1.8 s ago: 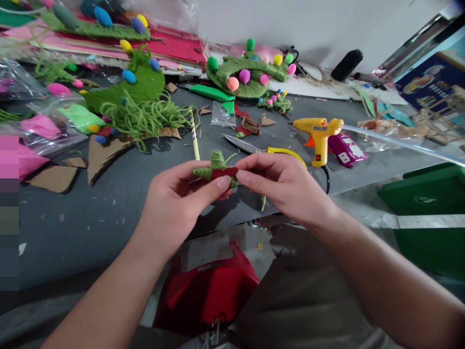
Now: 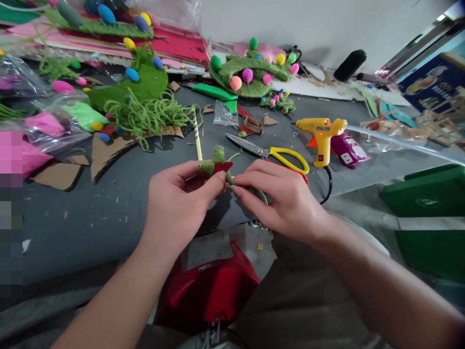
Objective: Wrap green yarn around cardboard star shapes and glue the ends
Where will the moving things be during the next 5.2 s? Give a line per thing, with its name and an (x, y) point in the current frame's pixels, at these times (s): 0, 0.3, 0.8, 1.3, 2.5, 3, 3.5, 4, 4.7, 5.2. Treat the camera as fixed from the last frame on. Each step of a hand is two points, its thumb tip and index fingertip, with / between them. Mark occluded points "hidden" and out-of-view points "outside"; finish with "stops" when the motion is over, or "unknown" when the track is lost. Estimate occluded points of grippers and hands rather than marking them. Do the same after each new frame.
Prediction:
red cardboard star wrapped in green yarn: (219, 169) (231, 176) (240, 194) (235, 192) (231, 189) (233, 185) (221, 172) (225, 183) (232, 184) (220, 175)
loose green yarn strand: (260, 194) (241, 181) (249, 195) (248, 191) (240, 187) (244, 180) (235, 175) (233, 184) (244, 180) (232, 180)
left hand: (229, 173)/(227, 165) (244, 187)/(241, 179) (254, 204)/(253, 197) (251, 199)/(251, 191) (245, 197)/(243, 199) (245, 194)/(244, 191) (233, 179)/(231, 175) (237, 193)/(237, 196) (244, 191)/(242, 190) (232, 180)/(230, 176)
right hand: (240, 191)/(231, 191) (247, 181)/(239, 183) (246, 187)/(256, 181) (241, 176)/(245, 181) (244, 188)/(245, 188) (239, 181)/(245, 180) (240, 184)/(232, 185) (241, 190)/(235, 192) (238, 177)/(241, 181) (241, 192)/(230, 191)

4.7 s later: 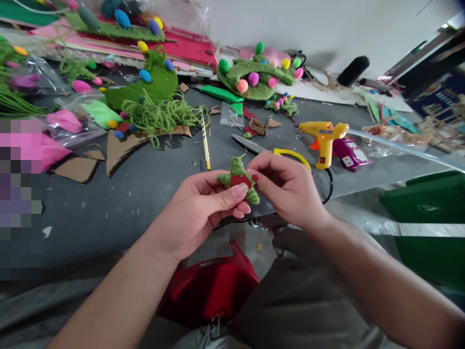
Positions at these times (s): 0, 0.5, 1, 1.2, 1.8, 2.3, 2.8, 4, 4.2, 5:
red cardboard star wrapped in green yarn: (240, 180) (228, 173) (234, 183) (236, 185) (236, 177) (228, 173) (234, 190) (233, 183) (231, 178) (199, 153)
loose green yarn strand: (251, 177) (238, 178) (241, 183) (246, 186) (252, 176) (238, 182) (244, 191) (249, 179) (264, 168) (230, 136)
left hand: (252, 187)/(249, 186) (240, 177)/(237, 174) (244, 191)/(241, 196) (250, 195)/(246, 196) (249, 187)/(248, 181) (239, 179)/(238, 177) (243, 198)/(239, 207) (249, 190)/(242, 192) (245, 182)/(235, 185) (217, 163)/(210, 162)
right hand: (245, 175)/(247, 179) (246, 189)/(236, 188) (248, 186)/(242, 187) (249, 182)/(250, 184) (245, 176)/(244, 180) (245, 189)/(239, 189) (249, 192)/(246, 192) (257, 174)/(262, 178) (276, 145)/(277, 154) (215, 180)/(202, 178)

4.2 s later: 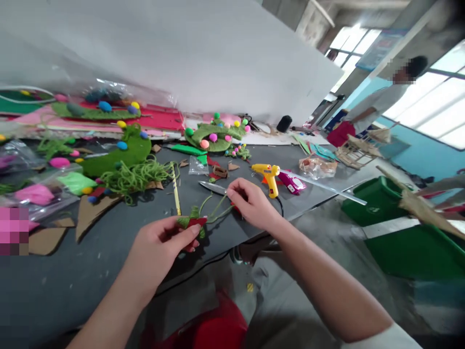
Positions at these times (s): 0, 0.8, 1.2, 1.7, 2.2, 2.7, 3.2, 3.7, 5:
red cardboard star wrapped in green yarn: (195, 223) (164, 214) (156, 221) (156, 224) (159, 224) (156, 220) (165, 231) (168, 232) (166, 227)
loose green yarn strand: (222, 209) (186, 200) (180, 206) (179, 206) (193, 237) (180, 205) (180, 205) (210, 240) (180, 206)
left hand: (206, 226)/(200, 228) (176, 221)/(175, 217) (169, 224)/(168, 221) (172, 232)/(170, 221) (173, 232)/(170, 219) (167, 225)/(167, 220) (176, 236)/(180, 233) (182, 241)/(185, 238) (165, 235)/(171, 233)
right hand: (228, 192)/(231, 197) (175, 233)/(168, 231) (165, 225)/(168, 227) (169, 231)/(171, 230) (172, 226)/(170, 230) (177, 228)/(169, 228) (180, 233)/(173, 234) (171, 231)/(187, 230) (179, 233)/(174, 234)

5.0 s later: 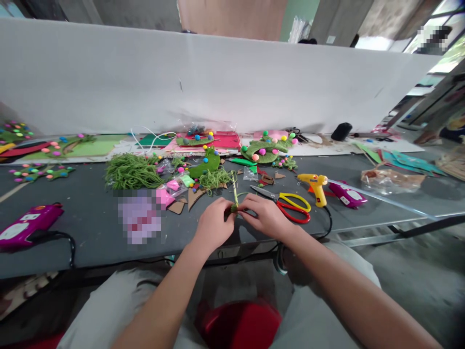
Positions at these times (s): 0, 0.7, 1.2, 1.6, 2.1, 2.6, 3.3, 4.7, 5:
red cardboard star wrapped in green yarn: (234, 208) (235, 214) (237, 210) (238, 213) (240, 217) (244, 224) (246, 226) hidden hidden
loose green yarn strand: (242, 197) (244, 196) (263, 209) (259, 206) (257, 207) (259, 217) (259, 213) (257, 211) (256, 209)
flat green crescent with colored beads: (206, 166) (206, 166) (206, 166) (206, 166) (206, 166) (201, 168) (196, 179) stops
yarn-wrapped green crescent with pompoms: (264, 150) (264, 150) (264, 150) (264, 139) (264, 146) stops
stack of red and pink sheets: (218, 142) (218, 142) (218, 142) (218, 142) (218, 142) (218, 142) (215, 140) (199, 129) (213, 144)
clear plastic bag with dark beads: (203, 129) (203, 129) (203, 129) (203, 129) (203, 129) (203, 129) (203, 129) (191, 114) (199, 126)
left hand: (233, 213)/(236, 214) (228, 216)/(235, 219) (231, 214)/(238, 214) (233, 218)/(240, 217) (233, 222)/(239, 223) (239, 232)/(245, 227) (241, 233)/(245, 230) (251, 236)/(248, 234) (251, 232)/(248, 234)
right hand: (241, 214)/(238, 214) (240, 214)/(239, 215) (252, 175)/(253, 171) (258, 157)/(260, 152) (251, 164)/(253, 159) (208, 164)/(211, 159) (218, 153)/(220, 149) (216, 132)/(218, 130) (213, 145)/(214, 142)

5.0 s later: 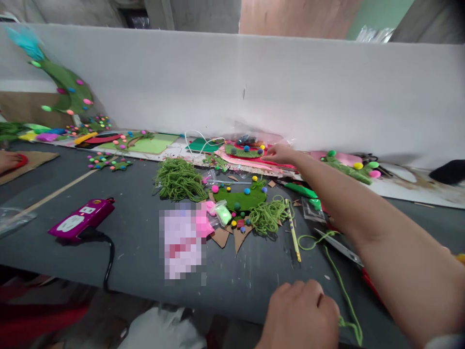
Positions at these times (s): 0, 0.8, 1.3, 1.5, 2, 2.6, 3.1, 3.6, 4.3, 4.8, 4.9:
red cardboard star wrapped in green yarn: hidden hidden hidden hidden hidden (322, 292) (318, 276) (316, 269) (309, 270) (312, 267) (312, 265)
loose green yarn strand: (340, 281) (343, 286) (306, 243) (306, 244) (304, 244) (343, 281) (341, 256) (334, 253) (332, 285) (333, 289) (335, 292)
bundle of cut green yarn: (180, 181) (180, 181) (180, 181) (176, 179) (197, 121) (195, 168) stops
stack of red and pink sheets: (266, 159) (255, 149) (271, 159) stops
green yarn ornament with oval beads: (244, 152) (235, 138) (249, 151) stops
clear plastic bag with dark beads: (253, 137) (258, 128) (256, 137) stops
left hand: (334, 324)/(324, 319) (325, 312)/(325, 316) (328, 311)/(328, 311) unknown
right hand: (266, 160)/(266, 156) (270, 155)/(273, 150) (190, 188)/(188, 160) (180, 180)/(172, 166) (211, 140)/(203, 125) (266, 183)/(268, 190) (330, 283)/(307, 260) (335, 305)/(321, 293) (328, 272)/(327, 275) (328, 274)/(317, 259) (324, 269)/(315, 263)

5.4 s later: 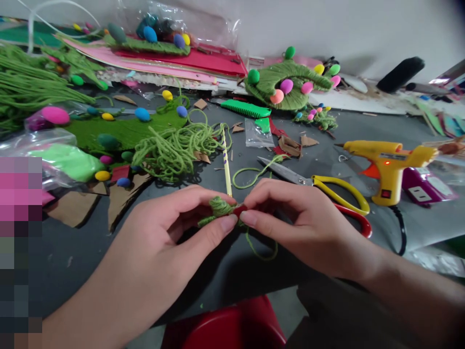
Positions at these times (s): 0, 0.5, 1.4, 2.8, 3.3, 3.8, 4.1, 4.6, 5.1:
red cardboard star wrapped in green yarn: (227, 212) (230, 205) (226, 205) (221, 195) (225, 205) (236, 225) (233, 226) (236, 231) (229, 221)
loose green yarn strand: (262, 256) (264, 254) (258, 250) (252, 242) (262, 232) (268, 242) (266, 243) (265, 249) (259, 256)
left hand: (238, 219)/(236, 207) (231, 206)/(223, 185) (230, 206)/(224, 199) (221, 198)/(213, 185) (233, 203)/(226, 195) (241, 228)/(248, 207) (235, 227)/(243, 213) (238, 235)/(248, 218) (234, 218)/(237, 203)
right hand: (242, 213)/(242, 219) (254, 198)/(249, 191) (243, 213)/(229, 212) (250, 213)/(232, 209) (267, 194)/(255, 191) (259, 213)/(244, 221) (269, 218)/(247, 227) (260, 222)/(248, 216) (266, 228)/(247, 219)

